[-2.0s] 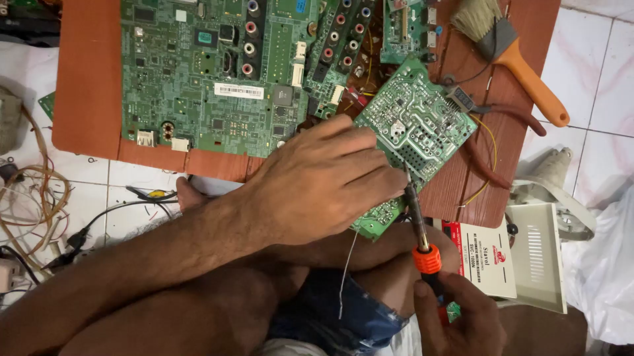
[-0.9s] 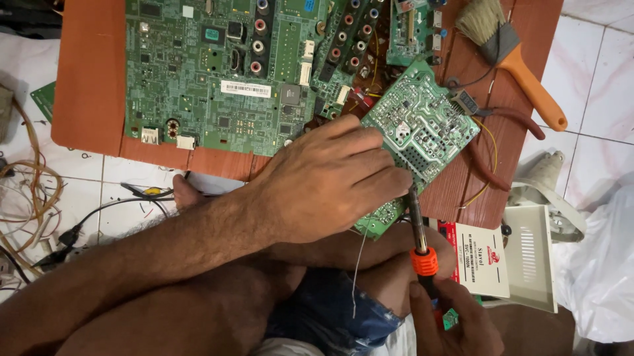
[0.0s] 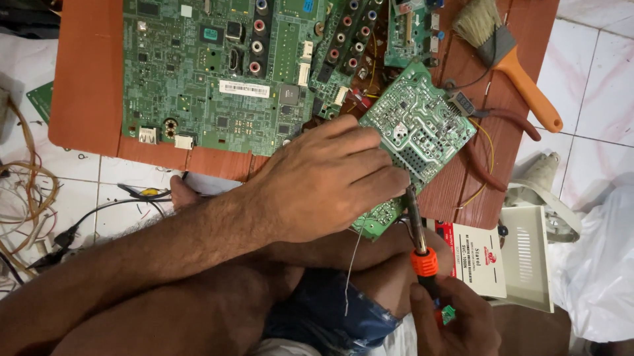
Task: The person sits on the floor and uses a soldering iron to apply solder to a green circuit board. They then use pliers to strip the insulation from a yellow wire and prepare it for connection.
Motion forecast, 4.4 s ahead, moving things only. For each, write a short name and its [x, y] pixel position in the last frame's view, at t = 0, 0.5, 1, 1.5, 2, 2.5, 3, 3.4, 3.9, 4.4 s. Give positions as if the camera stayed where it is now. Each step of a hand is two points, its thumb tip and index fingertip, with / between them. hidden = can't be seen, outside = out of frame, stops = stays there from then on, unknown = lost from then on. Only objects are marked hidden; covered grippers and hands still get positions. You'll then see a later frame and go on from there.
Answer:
soldering iron with orange and black handle: [424, 262] [422, 263] [423, 263] [422, 264] [432, 264] [424, 261] [427, 261] [430, 261] [438, 264] [437, 264]
thin silver solder wire: [355, 252] [352, 253] [350, 254] [341, 253] [334, 249] [334, 249] [327, 249] [326, 248] [327, 251] [331, 250]
left hand: [396, 166]/[395, 179] [391, 166]/[392, 182] [393, 167]/[389, 184] [398, 180]/[394, 191] [403, 187]/[392, 189] [407, 191]/[395, 190] [404, 187]/[388, 193] [396, 187]/[383, 194] [395, 180]/[384, 193] [392, 180]/[383, 190]
right hand: [419, 289]/[442, 282] [417, 288]/[441, 281] [419, 286]/[444, 281] [417, 289]/[440, 281] [426, 291]/[449, 283] [418, 287]/[443, 280] [422, 288]/[444, 280] [426, 289]/[450, 281] [432, 290]/[459, 285] [435, 291]/[457, 286]

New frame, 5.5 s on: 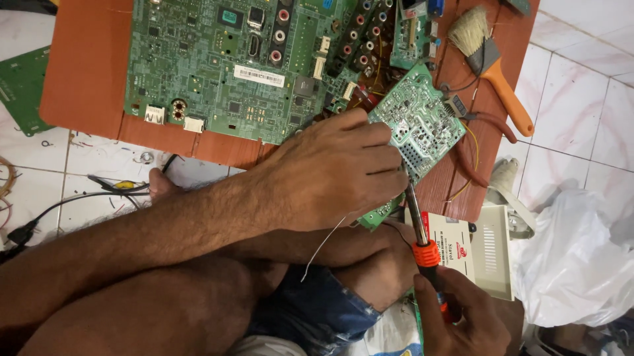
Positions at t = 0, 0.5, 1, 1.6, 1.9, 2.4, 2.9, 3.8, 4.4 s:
left hand: [400, 180]/[389, 185] [398, 185]/[384, 186] [396, 173]/[379, 183] [399, 177]/[380, 185] [397, 176]/[377, 183] [395, 174]/[380, 180] [389, 166]/[381, 179] [396, 186]/[387, 179] [400, 183]/[380, 183]
right hand: [421, 278]/[444, 272] [416, 281]/[438, 271] [409, 281]/[429, 275] [419, 281]/[444, 274] [418, 281]/[443, 275] [417, 277]/[440, 277] [412, 280]/[430, 276] [406, 275]/[419, 273] [430, 285]/[444, 273]

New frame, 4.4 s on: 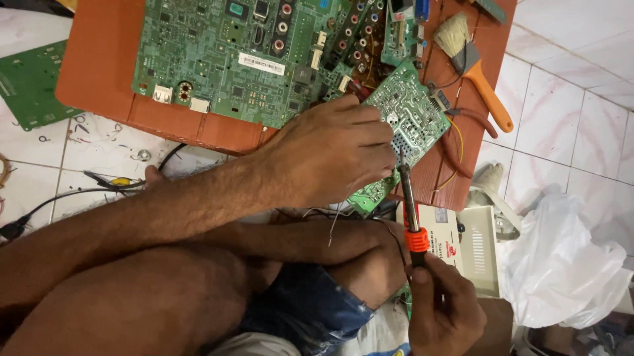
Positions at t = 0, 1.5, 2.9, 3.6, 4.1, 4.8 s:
right hand: [421, 271]/[434, 259] [426, 267]/[434, 250] [419, 262]/[426, 251] [425, 260]/[429, 246] [428, 262]/[435, 247] [420, 262]/[423, 251]

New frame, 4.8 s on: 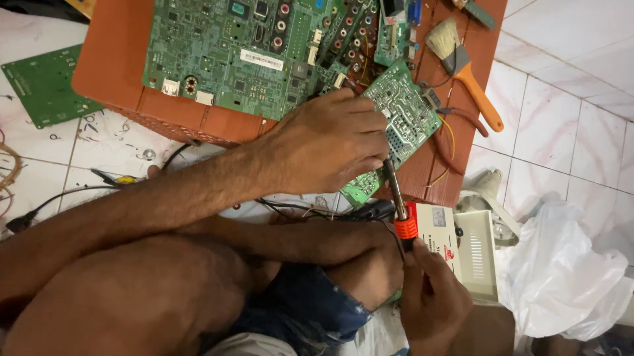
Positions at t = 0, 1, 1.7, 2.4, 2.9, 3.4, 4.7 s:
soldering iron with orange and black handle: [405, 227] [471, 261] [412, 234] [408, 229] [404, 229] stops
right hand: [415, 257]/[418, 246] [473, 299]/[478, 288] [423, 262]/[415, 249] [421, 258]/[419, 238] [418, 258]/[418, 246] [417, 258]/[421, 246] [404, 259]/[417, 249]

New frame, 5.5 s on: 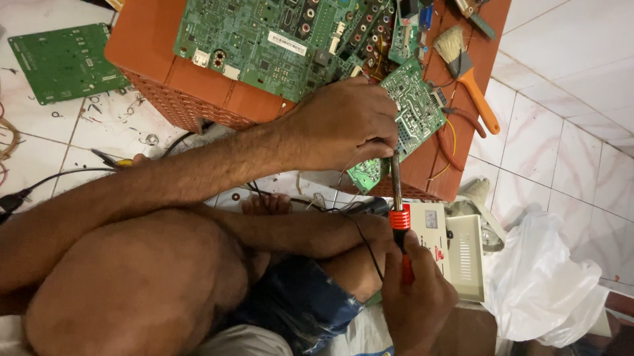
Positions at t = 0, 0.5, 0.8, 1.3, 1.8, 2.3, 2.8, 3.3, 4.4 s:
soldering iron with orange and black handle: [399, 219] [405, 216] [410, 218] [406, 217] [410, 219] [407, 218] [407, 218] [409, 218] [449, 235]
thin silver solder wire: [342, 178] [341, 177] [337, 172] [335, 171] [338, 177] [337, 180] [350, 197] [352, 200] hidden
right hand: [397, 249]/[408, 238] [409, 247]/[418, 235] [413, 247]/[425, 233] [412, 246]/[421, 233] [417, 245]/[424, 233] [415, 245]/[422, 232] [411, 246]/[420, 234] [410, 247]/[423, 235] [439, 265]/[462, 255]

